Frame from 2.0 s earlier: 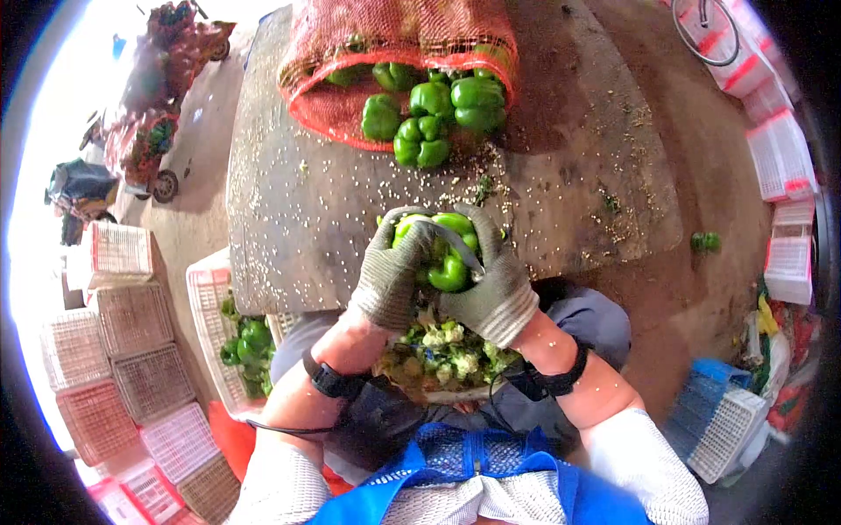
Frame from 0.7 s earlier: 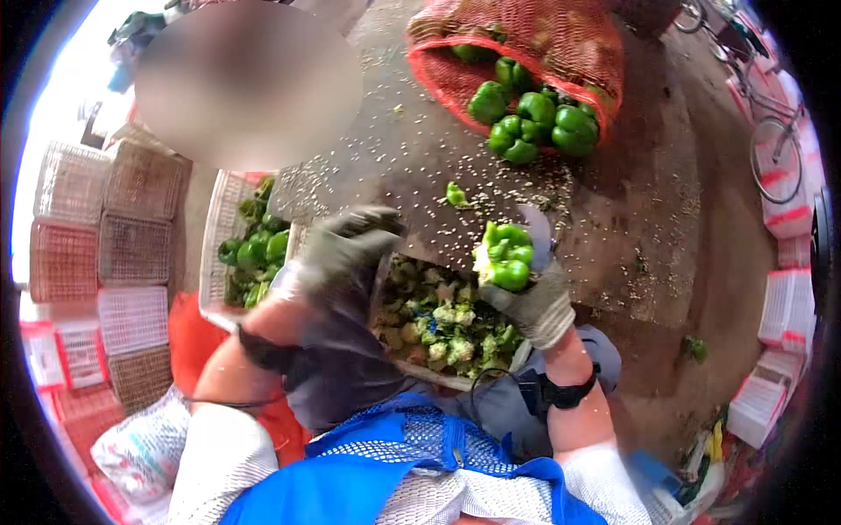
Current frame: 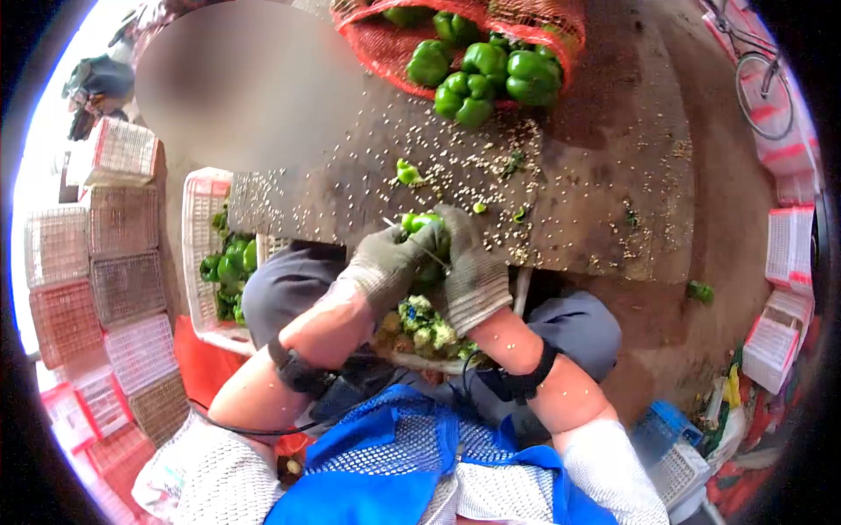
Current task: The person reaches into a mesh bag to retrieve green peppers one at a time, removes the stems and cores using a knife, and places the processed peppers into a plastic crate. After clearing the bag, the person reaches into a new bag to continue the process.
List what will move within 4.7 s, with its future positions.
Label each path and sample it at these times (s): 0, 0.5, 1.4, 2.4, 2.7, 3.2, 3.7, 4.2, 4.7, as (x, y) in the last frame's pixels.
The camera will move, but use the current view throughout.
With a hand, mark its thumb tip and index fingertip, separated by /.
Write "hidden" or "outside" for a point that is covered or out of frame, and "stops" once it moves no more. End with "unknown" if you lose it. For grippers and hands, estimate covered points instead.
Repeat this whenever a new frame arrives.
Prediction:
curved knife: (423, 249) (417, 219) (501, 172) (506, 187) (553, 172) (499, 208) (478, 210) (468, 262) (517, 202)
green bell pepper: (423, 239) (419, 223) (439, 173) (455, 197) (496, 185) (443, 221) (461, 199) (461, 269) (476, 246)
left hand: (437, 222)/(443, 233) (419, 201)/(432, 204) (440, 206)/(422, 136) (433, 141)/(460, 168) (316, 111)/(356, 122) (269, 225)/(267, 209) (489, 226)/(487, 209) (465, 286)/(490, 269) (394, 281)/(415, 269)
right hand: (418, 271)/(447, 207) (406, 246)/(437, 185) (443, 208)/(448, 176) (445, 211)/(463, 188) (504, 199)/(491, 208) (438, 244)/(456, 208) (440, 242)/(479, 185) (439, 296)/(461, 233) (449, 266)/(456, 222)

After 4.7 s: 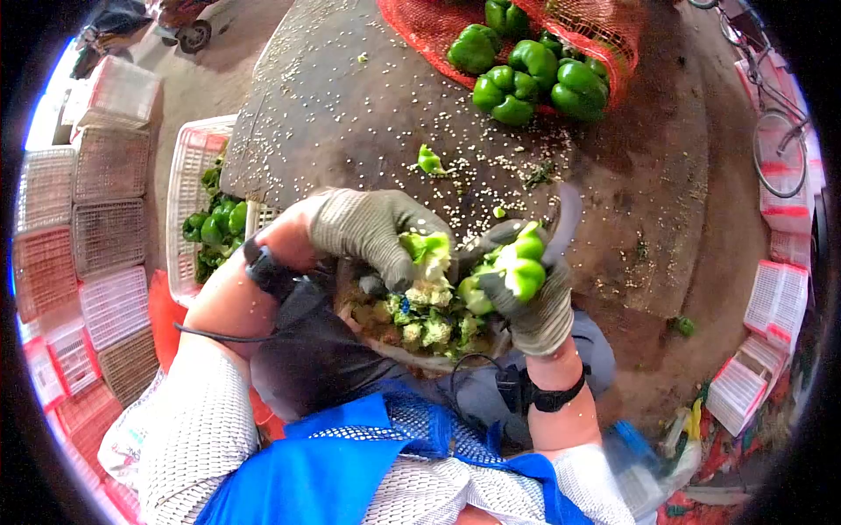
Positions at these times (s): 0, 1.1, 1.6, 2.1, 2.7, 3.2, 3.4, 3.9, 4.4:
curved knife: (562, 230) (399, 272) (558, 244) (587, 224) (517, 224) (523, 235) (552, 219) (525, 211) (551, 213)
green bell pepper: (510, 268) (312, 294) hidden hidden hidden hidden hidden hidden hidden
green bell pepper: (506, 94) (506, 94) (506, 94) (510, 71) (490, 210) (414, 148) (470, 213) (483, 222) (480, 229)
left hand: (419, 295)/(438, 281) (298, 298)/(309, 265) (340, 155)/(314, 96) (543, 73)/(522, 48) (514, 269)/(515, 148) (385, 84)/(438, 122) (478, 139)/(508, 205) (503, 200)/(501, 188) (490, 155)/(515, 190)
right hand: (478, 285)/(492, 237) (361, 336)/(379, 276) (511, 286)/(513, 266) (551, 255)/(552, 239) (485, 261)/(490, 227) (470, 259)/(514, 194) (483, 253)/(545, 172) (483, 254)/(516, 188) (478, 253)/(491, 200)

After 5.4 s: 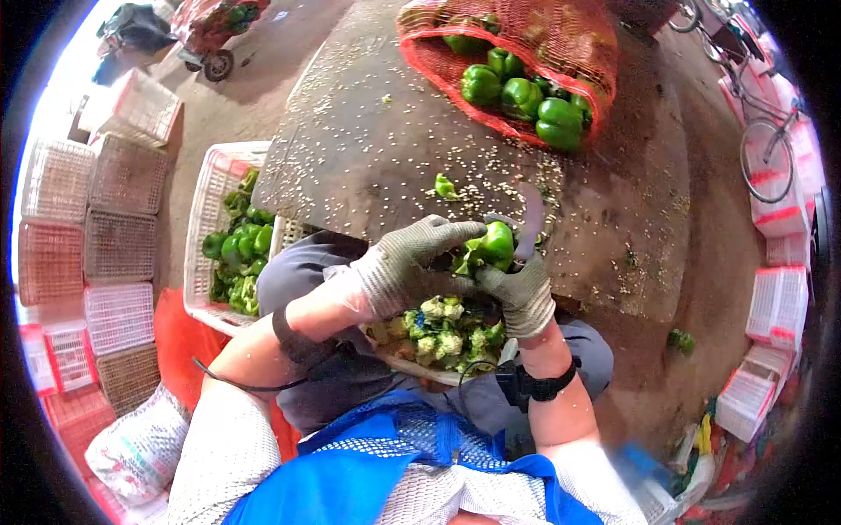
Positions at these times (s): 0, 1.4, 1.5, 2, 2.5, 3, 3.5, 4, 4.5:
curved knife: (530, 223) (502, 212) (507, 214) (534, 218) (538, 217) (542, 217) (546, 216) (533, 211) (575, 213)
green bell pepper: (489, 248) (515, 217) (527, 216) (554, 235) (493, 264) (510, 239) (534, 213) (512, 210) (534, 214)
left hand: (461, 284)/(482, 230) (482, 222)/(478, 218) (484, 211)/(483, 213) (506, 214)/(505, 213) (442, 237)/(461, 237) (492, 198)/(493, 216) (486, 240)/(499, 205) (491, 196)/(489, 214) (483, 187)/(487, 182)
right hand: (479, 268)/(480, 230) (470, 243)/(516, 195) (471, 244)/(522, 191) (489, 248)/(532, 198) (444, 281)/(483, 230) (466, 258)/(483, 221) (485, 246)/(506, 202) (473, 241)/(493, 211) (522, 236)/(523, 226)

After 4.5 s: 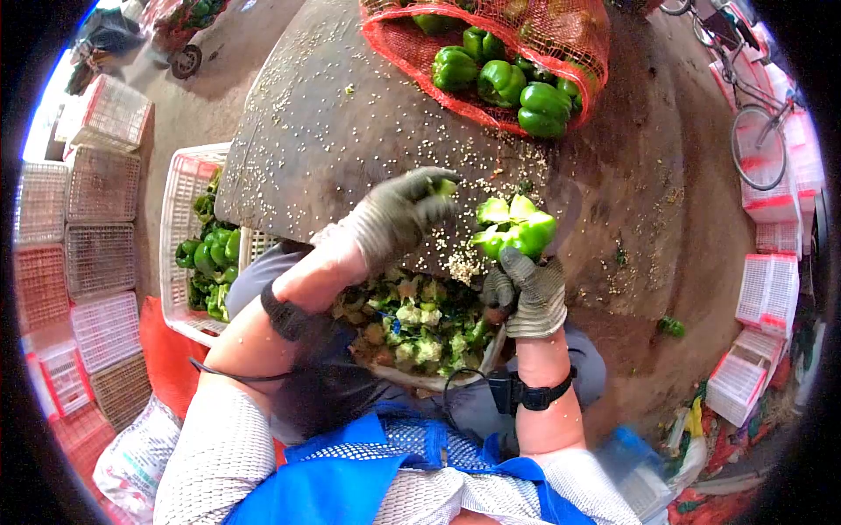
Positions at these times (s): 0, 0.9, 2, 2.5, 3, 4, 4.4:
curved knife: (562, 223) (532, 226) (528, 280) (574, 255) (583, 250) (438, 221) (541, 247)
green bell pepper: (514, 228) (493, 234) (215, 274) hidden hidden hidden hidden
green bell pepper: (544, 109) (544, 109) (544, 109) (550, 114) (559, 139) (436, 142) (454, 219)
left hand: (453, 194)/(459, 186) (425, 166)/(436, 146) (243, 262)/(209, 209) (554, 130)/(568, 114) (580, 133)/(573, 121) (446, 144)/(410, 92) (462, 230)/(447, 159)
right hand: (500, 251)/(501, 236) (472, 255)/(483, 236) (474, 313)/(469, 286) (535, 281)/(539, 249) (547, 274)/(545, 253) (430, 250)/(428, 233) (473, 269)/(521, 207)

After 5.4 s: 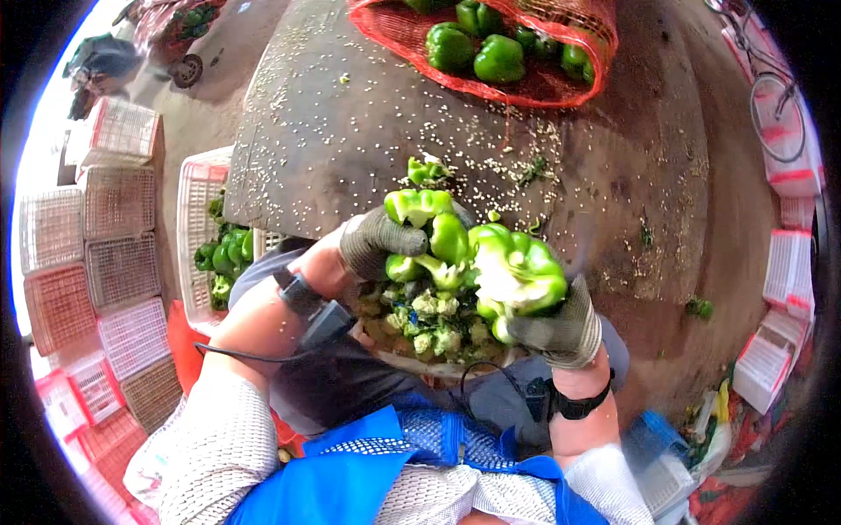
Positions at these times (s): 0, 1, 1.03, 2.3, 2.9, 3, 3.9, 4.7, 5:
curved knife: hidden (478, 257) (479, 258) (523, 243) (525, 249) (533, 235) (513, 272) (528, 205) (512, 206)
green bell pepper: (510, 273) (436, 260) (439, 256) (480, 247) (471, 285) (475, 281) hidden hidden hidden
left hand: (435, 252)/(471, 228) (435, 256)/(435, 254) (448, 257)/(446, 253) (472, 289)/(475, 257) (421, 369)/(454, 345) (406, 364)/(446, 337) (201, 322)/(173, 291) (400, 25)/(411, 15) (381, 37)/(393, 18)
right hand: (498, 330)/(502, 244) (431, 283)/(462, 225) (434, 283)/(465, 226) (458, 303)/(490, 219) (460, 309)/(463, 263) (472, 287)/(471, 248) (473, 307)/(447, 285) (515, 237)/(513, 214) (501, 238)/(502, 239)

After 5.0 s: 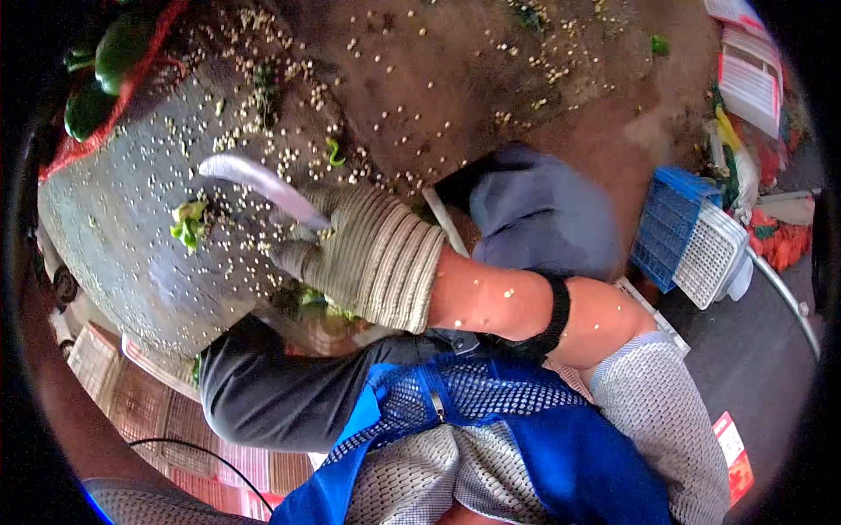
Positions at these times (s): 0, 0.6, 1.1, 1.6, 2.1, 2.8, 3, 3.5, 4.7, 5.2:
curved knife: (267, 186) (274, 189) (264, 223) (239, 363) (243, 299) (225, 378) (259, 338) (283, 380) outside (172, 385)
green bell pepper: (89, 109) (59, 176) (276, 191) stops
green bell pepper: hidden hidden (179, 221) (184, 404) (128, 405) (225, 384) (235, 366) (250, 409) (180, 512) (234, 431)
left hand: (81, 143)/(72, 120) (92, 209)/(57, 182) (200, 231)/(158, 180) (218, 460)/(119, 326) (120, 479)/(69, 330) (283, 410)/(195, 317) (294, 412)/(214, 321) (237, 462)/(217, 346) outside/(150, 497) (231, 439)/(216, 430)
right hand: (282, 255)/(299, 227) (254, 280)/(242, 210) (274, 308)/(271, 263) (255, 400)/(176, 348) (254, 326)/(243, 308) (258, 428)/(168, 355) (282, 399)/(205, 329) (331, 459)/(261, 368) outside/(157, 475) (207, 431)/(191, 378)

